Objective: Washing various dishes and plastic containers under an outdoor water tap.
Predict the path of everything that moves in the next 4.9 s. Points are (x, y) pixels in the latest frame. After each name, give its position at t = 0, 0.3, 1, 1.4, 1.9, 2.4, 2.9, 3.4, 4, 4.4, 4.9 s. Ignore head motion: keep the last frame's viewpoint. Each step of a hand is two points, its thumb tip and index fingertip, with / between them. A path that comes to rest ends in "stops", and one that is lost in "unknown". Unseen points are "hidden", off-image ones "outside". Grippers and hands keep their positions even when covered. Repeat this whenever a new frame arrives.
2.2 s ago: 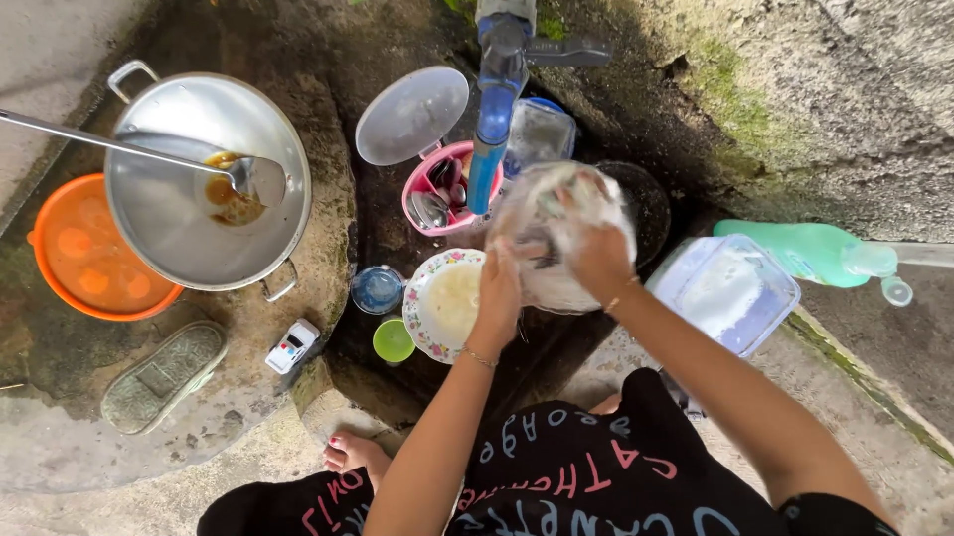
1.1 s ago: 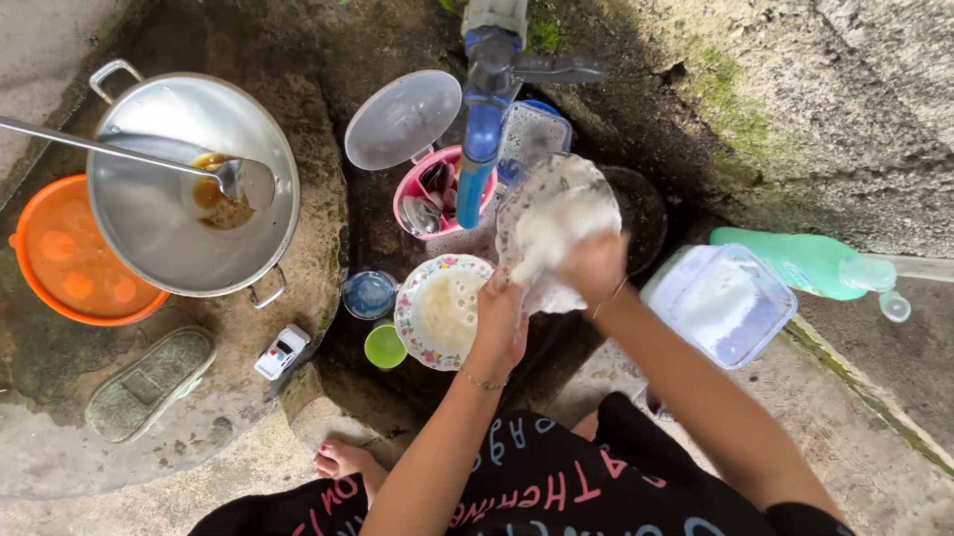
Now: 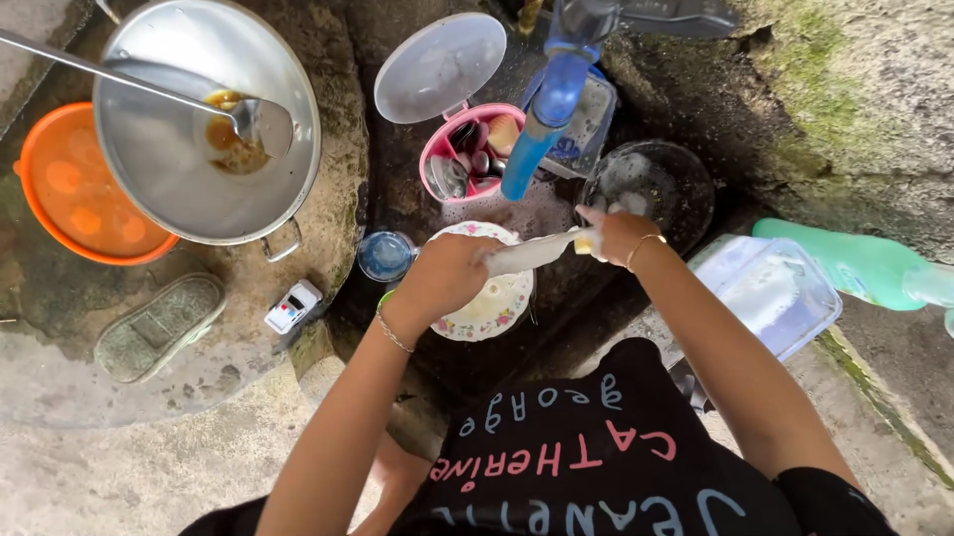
clear glass plate: (529, 253) hidden (585, 290) (560, 303) stops
yellow and green sponge: (587, 243) (628, 203) (755, 293) (761, 286) (752, 262) (756, 259) (546, 238) (598, 206) (547, 234) (541, 252) (726, 183)
white floral-rimmed plate: (483, 290) (483, 290) (483, 290) (483, 290) (462, 268) (423, 246) (553, 198) (561, 183) (575, 185) (563, 183) (612, 179)
left hand: (482, 266)/(505, 253) (538, 286)/(544, 270) (588, 329)/(590, 305) (529, 288)/(533, 276) (420, 262)/(403, 244) (404, 223)/(401, 204) (494, 208)/(501, 191) (498, 203)/(500, 186) (501, 203)/(515, 199) (505, 188)/(505, 187) (512, 181)/(533, 172)
right hand: (605, 250)/(581, 203) (630, 224)/(636, 170) (765, 323)/(777, 294) (751, 300)/(779, 274) (714, 291)/(738, 253) (749, 291)/(759, 250) (532, 236)/(535, 203) (575, 211)/(586, 176) (577, 203)/(566, 166) (518, 276)/(538, 216) (689, 208)/(678, 168)

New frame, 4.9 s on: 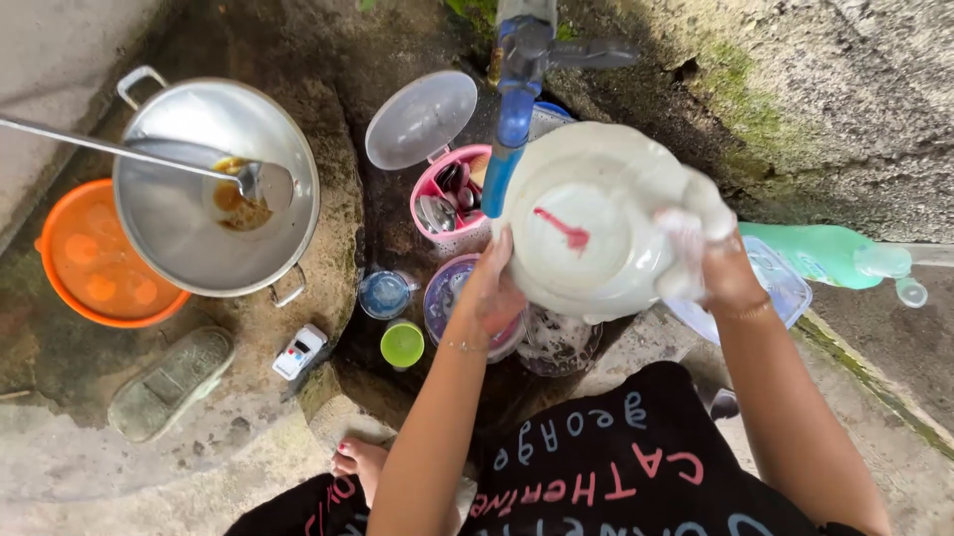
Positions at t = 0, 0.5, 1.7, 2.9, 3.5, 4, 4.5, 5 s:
yellow and green sponge: (701, 211) (616, 184) (637, 256) (737, 295) (759, 319) (565, 238) (552, 266) (533, 288)
white floral-rimmed plate: (593, 222) (548, 204) (572, 221) (539, 357) stops
small blue plastic lid: (458, 301) (458, 301) (458, 301) (458, 301) (472, 320) (529, 285) (555, 265) (532, 278)
left hand: (506, 225)/(525, 215) (520, 246)/(522, 234) (502, 253)/(505, 238) (489, 319)/(487, 300) (449, 307)/(441, 291) (505, 277)/(492, 248) (520, 272)/(517, 260) (490, 248)/(500, 251)
right hand: (670, 237)/(656, 201) (596, 211)/(606, 199) (606, 253)/(618, 236) (710, 310)/(706, 295) (762, 342)/(763, 305) (566, 258)/(561, 235) (562, 287)/(554, 252) (537, 335)/(530, 302)

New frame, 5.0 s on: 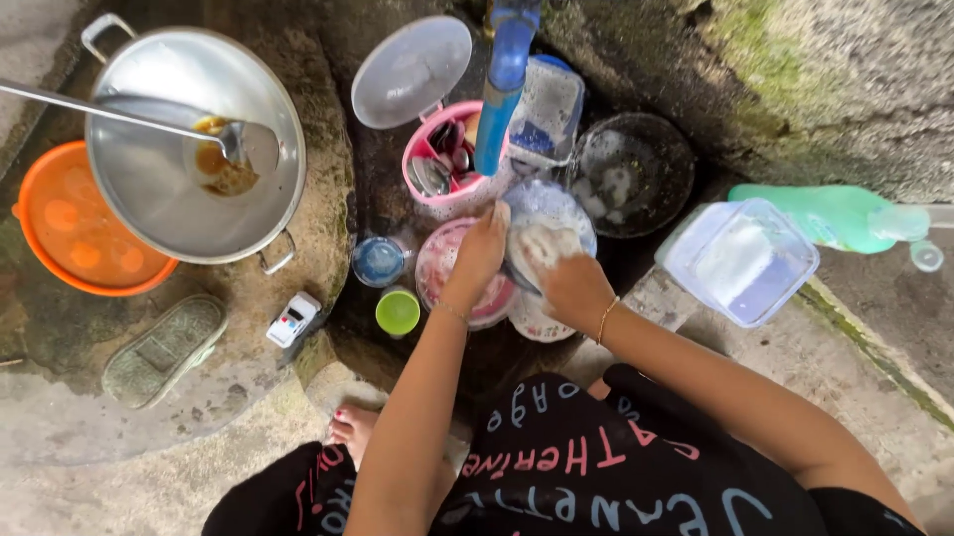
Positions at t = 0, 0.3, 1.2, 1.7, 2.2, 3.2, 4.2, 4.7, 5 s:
yellow and green sponge: (543, 250) (585, 207) (776, 211) (748, 260) (753, 285) (756, 267) (557, 246) (634, 171) (555, 236)
small blue plastic lid: (547, 234) (555, 225) (562, 282) (557, 309) stops
clear glass plate: (462, 272) (462, 272) (462, 272) (462, 272) (472, 303) (583, 235) (559, 201) (587, 217) (550, 215)
left hand: (497, 208)/(507, 213) (485, 210)/(520, 203) (559, 308)/(556, 298) (473, 284)/(466, 263) (435, 286)/(425, 269) (521, 249)/(510, 216) (503, 224)/(504, 196) (519, 226)/(517, 200) (490, 200)/(489, 185)
right hand: (545, 299)/(539, 264) (569, 224)/(555, 202) (812, 212)/(789, 192) (729, 288)/(731, 288) (722, 290)/(722, 279) (741, 288)/(756, 257) (588, 196)/(593, 180) (546, 247)/(550, 211) (544, 277)/(536, 241)

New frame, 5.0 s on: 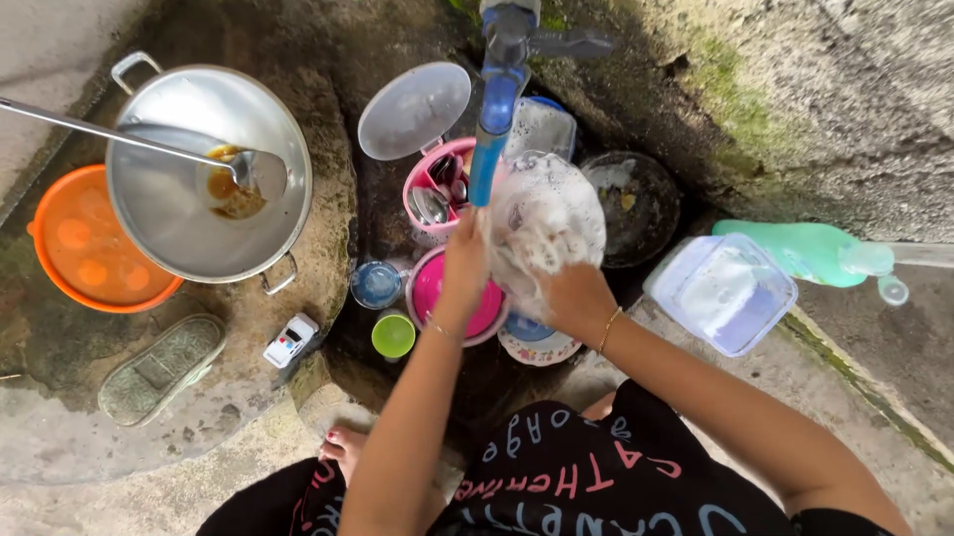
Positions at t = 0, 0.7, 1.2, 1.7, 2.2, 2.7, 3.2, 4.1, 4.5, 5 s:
yellow and green sponge: (549, 253) (619, 207) (561, 202) (651, 208) (754, 293) (735, 309) (726, 309) (701, 309) stops
clear glass plate: (543, 228) (558, 209) (572, 233) (565, 248) (554, 313) (523, 314) stops
round bright pink lid: (450, 295) (450, 295) (450, 295) (450, 295) (450, 295) (450, 295) (434, 304) (427, 305) (420, 295) (420, 292)
left hand: (488, 218)/(488, 204) (525, 243)/(531, 222) (542, 278)/(546, 265) (548, 270)/(554, 257) (572, 357)/(574, 326) (503, 327)/(496, 329) (463, 348)/(458, 340) (446, 345)/(449, 337) (443, 340)/(445, 336) (463, 333)/(446, 299)
right hand: (538, 291)/(531, 257) (588, 233)/(602, 212) (594, 203)/(603, 177) (653, 224)/(655, 209) (749, 300)/(767, 283) (720, 322)/(727, 294) (552, 301)/(566, 298) (477, 317)/(503, 314) (477, 305)/(502, 310) (480, 295)/(492, 300)

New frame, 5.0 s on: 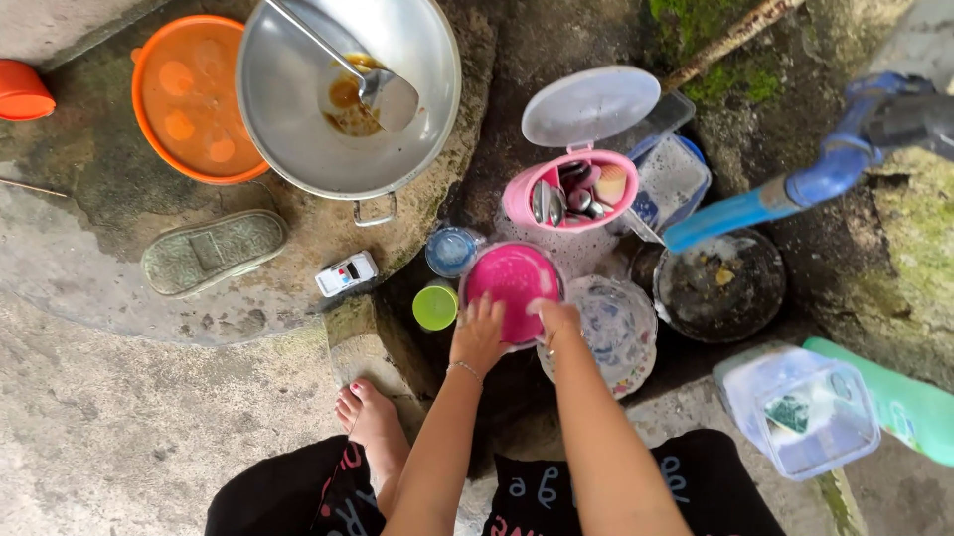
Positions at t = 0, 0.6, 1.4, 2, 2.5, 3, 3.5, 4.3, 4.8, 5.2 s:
yellow and green sponge: (789, 412) (789, 412) (880, 430) (643, 236) (607, 236) (605, 291) (723, 252) (688, 225) (839, 340) (803, 446)
round bright pink lid: (511, 293) (548, 309) (652, 321) (615, 273) (626, 275) (604, 260) (621, 266) (628, 278) (609, 342) (619, 290)
left hand: (505, 337)/(501, 298) (550, 312)/(552, 286) (589, 320)/(597, 283) (571, 297)/(570, 252) (575, 294)/(581, 254) (551, 275)/(568, 246) (551, 254)/(569, 248) (583, 274)/(587, 262) (606, 379)/(604, 354) (504, 328)/(491, 309)
right hand: (531, 305)/(538, 314) (768, 417)/(761, 395) (811, 431)/(874, 395) (602, 221)/(613, 217) (577, 261)/(587, 247) (552, 320)/(567, 271) (672, 236)/(681, 227) (632, 242)/(650, 238) (828, 344)/(847, 327) (782, 431)/(813, 420)

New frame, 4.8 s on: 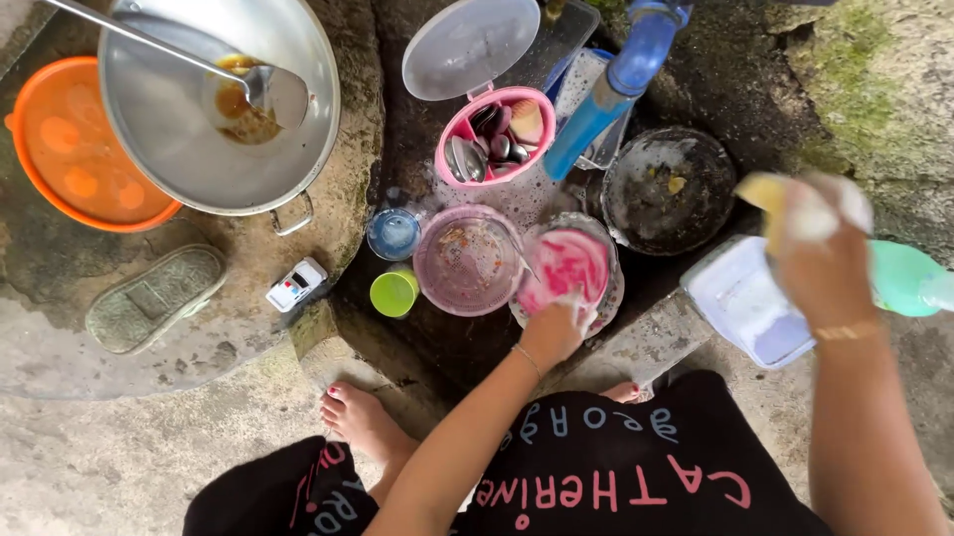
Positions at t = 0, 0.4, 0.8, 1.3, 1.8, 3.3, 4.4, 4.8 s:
yellow and green sponge: (775, 201) (780, 321) (777, 314) (767, 318) (767, 318) hidden hidden hidden
round bright pink lid: (565, 271) (563, 213) stops
translucent round plastic dish: (470, 261) (470, 261) (478, 283) (477, 276) (482, 282) (619, 250) (696, 204) (689, 235)
dark tap lever handle: outside outside outside outside outside (723, 32) (628, 50) (687, 42)
left hand: (583, 309)/(577, 286) (474, 287)/(456, 272) (443, 282)/(436, 268) (447, 283)/(426, 265) (451, 276)/(427, 265) (497, 218)/(490, 183) (532, 211)/(520, 191) (506, 212)/(498, 168)
right hand: (778, 212)/(794, 189) (763, 312)/(791, 293) (742, 329)/(744, 327) (785, 299)/(794, 292) (859, 175)/(855, 136) (727, 100)/(757, 73) (721, 155)/(742, 128) (739, 120)/(863, 57)

